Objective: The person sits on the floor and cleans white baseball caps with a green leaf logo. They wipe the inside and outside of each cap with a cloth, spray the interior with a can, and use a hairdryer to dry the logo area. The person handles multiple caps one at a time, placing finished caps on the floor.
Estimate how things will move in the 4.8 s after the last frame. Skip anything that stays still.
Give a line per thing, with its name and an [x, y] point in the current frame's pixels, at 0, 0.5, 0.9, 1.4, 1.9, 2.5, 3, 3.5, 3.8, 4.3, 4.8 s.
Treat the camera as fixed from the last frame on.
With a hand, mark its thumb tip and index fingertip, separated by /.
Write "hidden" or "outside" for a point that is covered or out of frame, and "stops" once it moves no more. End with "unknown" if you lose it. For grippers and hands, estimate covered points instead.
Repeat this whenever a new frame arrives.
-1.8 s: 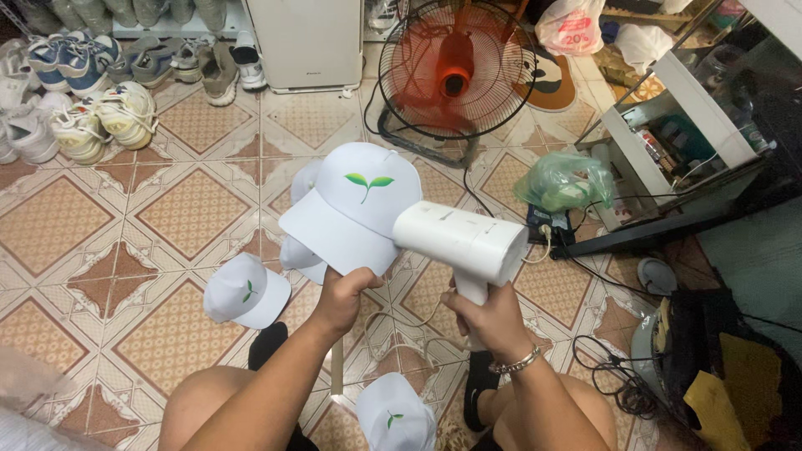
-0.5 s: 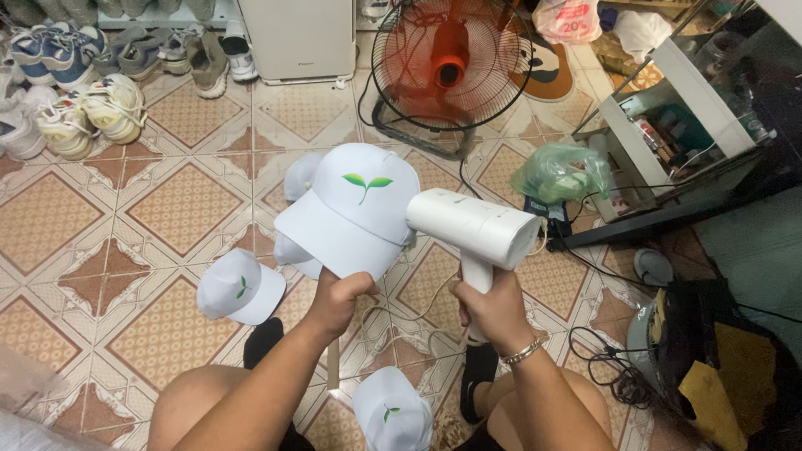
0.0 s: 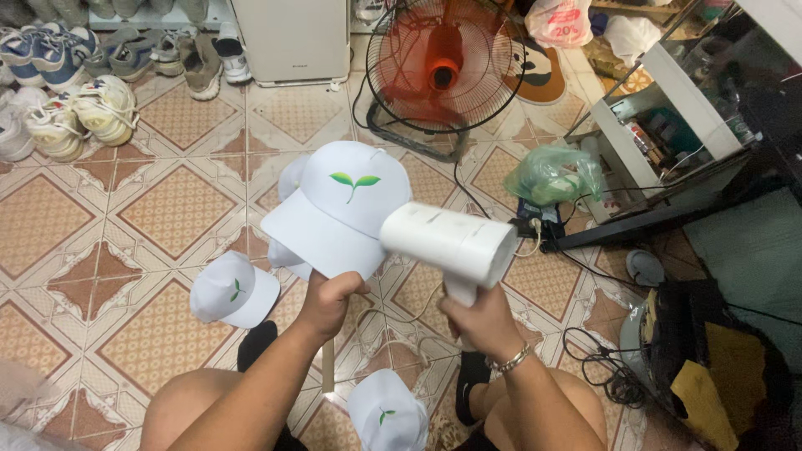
white baseball cap with green leaf logo: [340, 207] [337, 210] [340, 213] [342, 214] [345, 211] [345, 211] [340, 213] [338, 208] [335, 209] [412, 248] [419, 259]
white handheld garment steamer: [452, 248] [451, 253] [455, 251] [461, 245] [444, 256] [465, 238] [444, 256] [458, 247] [443, 259] [551, 210] [558, 221]
left hand: [355, 281]/[366, 264] [351, 286]/[362, 270] [355, 287]/[366, 270] [359, 285]/[370, 269] [368, 293]/[371, 272] [368, 292]/[370, 270] [365, 291]/[370, 273] [353, 288]/[367, 263] [349, 289]/[364, 260] [395, 345]/[409, 308] [372, 308]/[394, 271]
right hand: [444, 298]/[452, 281] [444, 299]/[453, 282] [448, 301]/[455, 283] [449, 298]/[456, 283] [442, 302]/[451, 281] [445, 294]/[455, 282] [440, 304]/[448, 287] [438, 301]/[448, 293] [436, 308]/[444, 294] [506, 233]/[497, 221] [505, 248]/[508, 248]

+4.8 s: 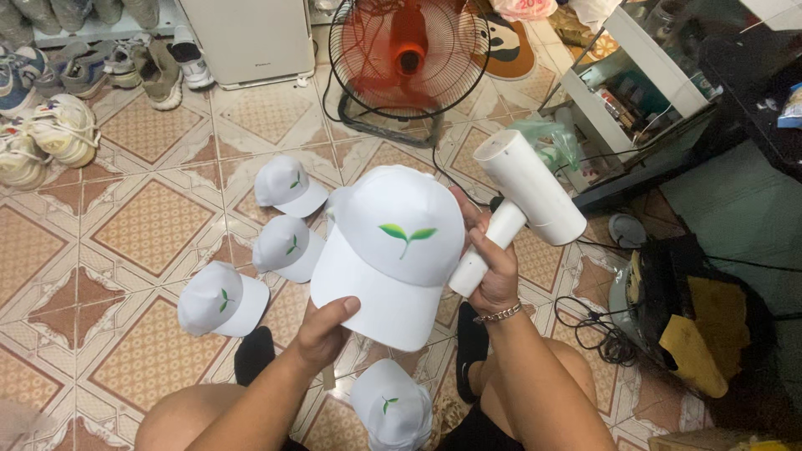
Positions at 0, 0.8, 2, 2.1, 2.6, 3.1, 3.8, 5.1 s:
white baseball cap with green leaf logo: [391, 253] [349, 221] [348, 200] [348, 199] [355, 191] [345, 193] [350, 194] [351, 199]
white handheld garment steamer: [524, 200] [513, 198] [447, 225] [458, 217] [460, 210] [444, 220] [451, 208] [455, 209]
watermelon-patterned plush pad: hidden [296, 189] [303, 182] [303, 180] [309, 172] [300, 176] [304, 179] [308, 183]
left hand: [348, 307]/[368, 268] [338, 287]/[332, 234] [331, 289]/[326, 229] [330, 290]/[331, 227] stops
right hand: [475, 232]/[478, 232] [464, 237]/[472, 230] [444, 258]/[443, 252] [449, 250]/[448, 252] [453, 242]/[447, 255] [442, 249]/[439, 261] [446, 241]/[440, 253] [445, 246]/[448, 256]

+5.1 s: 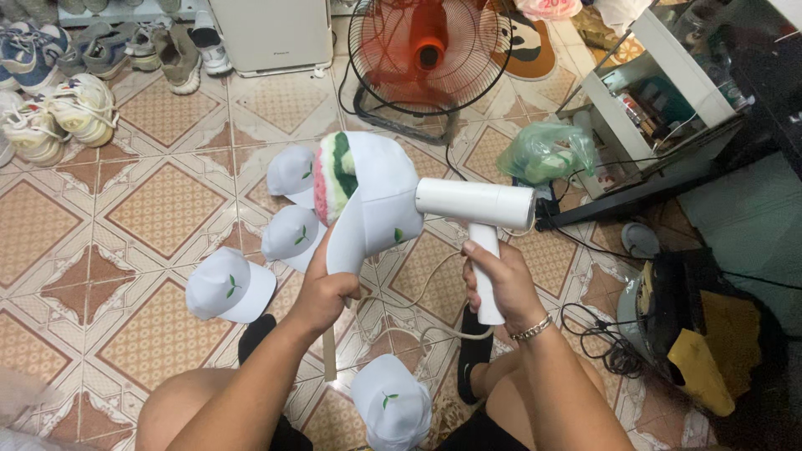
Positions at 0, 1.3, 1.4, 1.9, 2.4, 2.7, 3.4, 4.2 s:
white baseball cap with green leaf logo: [375, 195] [368, 208] [364, 207] [364, 200] [372, 201] [368, 194] [363, 196] [426, 235]
white handheld garment steamer: [477, 213] [468, 225] [454, 236] [460, 233] [476, 220] [470, 225] [458, 237] [542, 202]
left hand: [350, 284]/[354, 217] [350, 284]/[354, 226] [348, 284]/[351, 225] [345, 288]/[348, 222] [348, 289]/[353, 223] [348, 291]/[353, 221] [341, 287]/[346, 225] [346, 267]/[388, 247]
right hand: [465, 248]/[466, 259] [452, 259]/[456, 261] [450, 269]/[453, 267] [453, 268]/[455, 265] [460, 254]/[462, 262] [460, 260]/[462, 270] [455, 272]/[456, 268] [503, 228]/[492, 219]

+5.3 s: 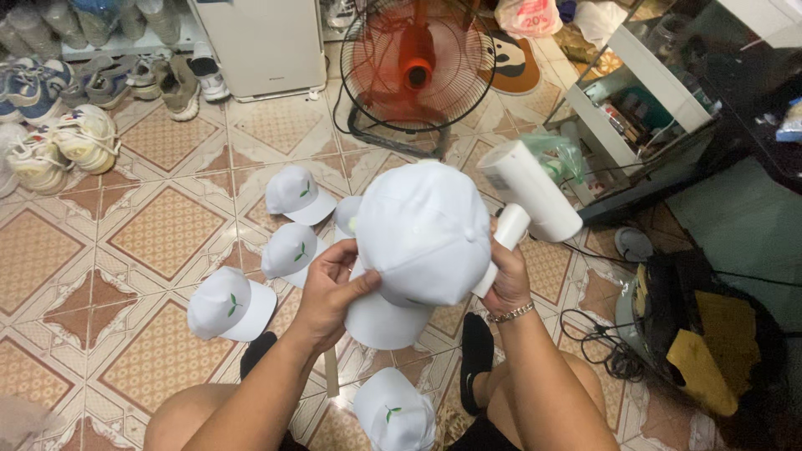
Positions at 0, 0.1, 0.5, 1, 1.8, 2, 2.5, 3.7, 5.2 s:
white baseball cap with green leaf logo: [420, 246] [423, 246] [413, 262] [401, 270] [349, 234] stops
white handheld garment steamer: [528, 202] [532, 201] [521, 206] [491, 206] [426, 242] [438, 234] [425, 242] [418, 245] [430, 244]
watermelon-patterned plush pad: hidden hidden [347, 246] [397, 204] [310, 212] stops
left hand: [374, 277]/[373, 252] [365, 273]/[372, 256] [360, 259]/[355, 239] [341, 252]/[345, 250] [323, 237]/[327, 234] [327, 240]/[330, 237] [329, 242]/[331, 238] stops
right hand: [487, 233]/[483, 221] [490, 237]/[489, 224] [477, 250]/[485, 235] [456, 243]/[453, 234] [419, 276]/[428, 281] [424, 270]/[432, 274] [419, 273]/[426, 269] [409, 281]/[419, 283] [422, 280]/[431, 278]

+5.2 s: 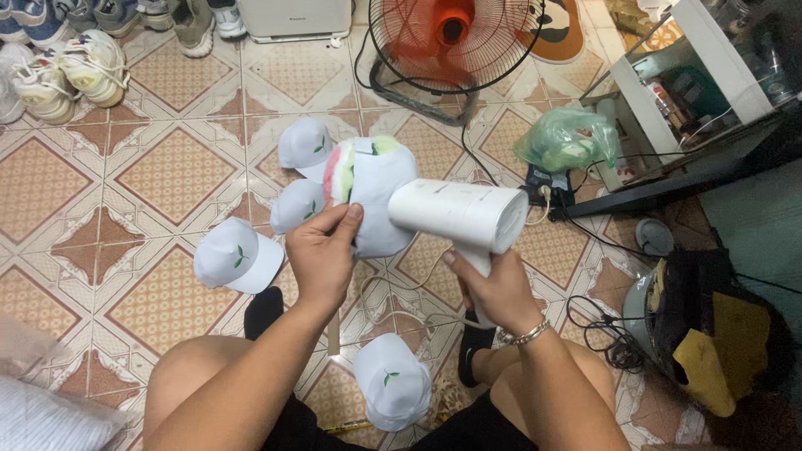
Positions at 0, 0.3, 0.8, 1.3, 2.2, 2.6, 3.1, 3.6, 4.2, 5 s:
white baseball cap with green leaf logo: [378, 200] [387, 208] [387, 211] [392, 210] [384, 212] [379, 208] [379, 206] [376, 207] [375, 198] [406, 226]
white handheld garment steamer: [460, 219] [461, 222] [453, 227] [457, 221] [457, 218] [448, 227] [463, 217] [464, 219] [428, 250] [552, 190]
watermelon-patterned plush pad: [340, 173] [348, 181] [349, 186] [352, 186] [346, 186] [340, 184] [335, 177] [335, 177] [336, 180] [354, 169]
left hand: [358, 209]/[359, 205] [367, 215]/[367, 214] [372, 217]/[370, 214] [375, 220]/[373, 216] [366, 217]/[363, 213] [360, 216]/[357, 212] [353, 214]/[354, 212] [350, 210]/[350, 205] [354, 212]/[352, 208] [348, 206]/[358, 205]
right hand: [448, 257]/[457, 256] [443, 256]/[454, 251] [444, 263]/[454, 248] [447, 256]/[455, 252] [444, 260]/[460, 275] [438, 270]/[448, 267] [447, 262]/[458, 267] [449, 263]/[461, 260] [432, 289]/[433, 265] [512, 221]/[513, 225]

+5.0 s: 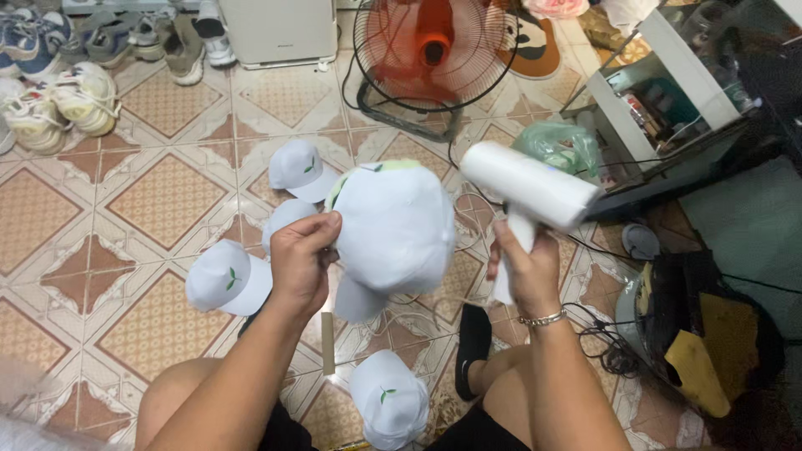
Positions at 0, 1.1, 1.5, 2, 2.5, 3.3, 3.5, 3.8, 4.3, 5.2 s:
white baseball cap with green leaf logo: [392, 236] [385, 304] [407, 265] [438, 197] [399, 198] [364, 168] [350, 160] [419, 206] [427, 196] [367, 183]
white handheld garment steamer: [528, 195] [497, 208] [546, 198] [564, 219] [497, 228] [499, 228] [537, 205] [550, 214] [551, 216] [526, 202]
watermelon-patterned plush pad: [341, 183] [451, 239] [492, 286] [466, 252] [408, 253] [361, 234] [359, 222] [355, 203] [358, 218] [317, 189]
left hand: [336, 218]/[346, 217] [356, 238]/[372, 232] [343, 224]/[360, 214] [348, 248]/[363, 259] [396, 239]/[396, 243] [338, 208]/[342, 201] [323, 205]/[328, 192] [367, 232]/[364, 216] [384, 253]/[368, 226] [336, 208]/[336, 215]
right hand: [493, 226]/[495, 230] [462, 279]/[471, 253] [498, 246]/[503, 235] [501, 227]/[512, 231] [431, 242]/[440, 240] [440, 242]/[449, 249] [486, 233]/[490, 238] [483, 241]/[498, 239] [483, 241]/[497, 240] [466, 228]/[475, 228]

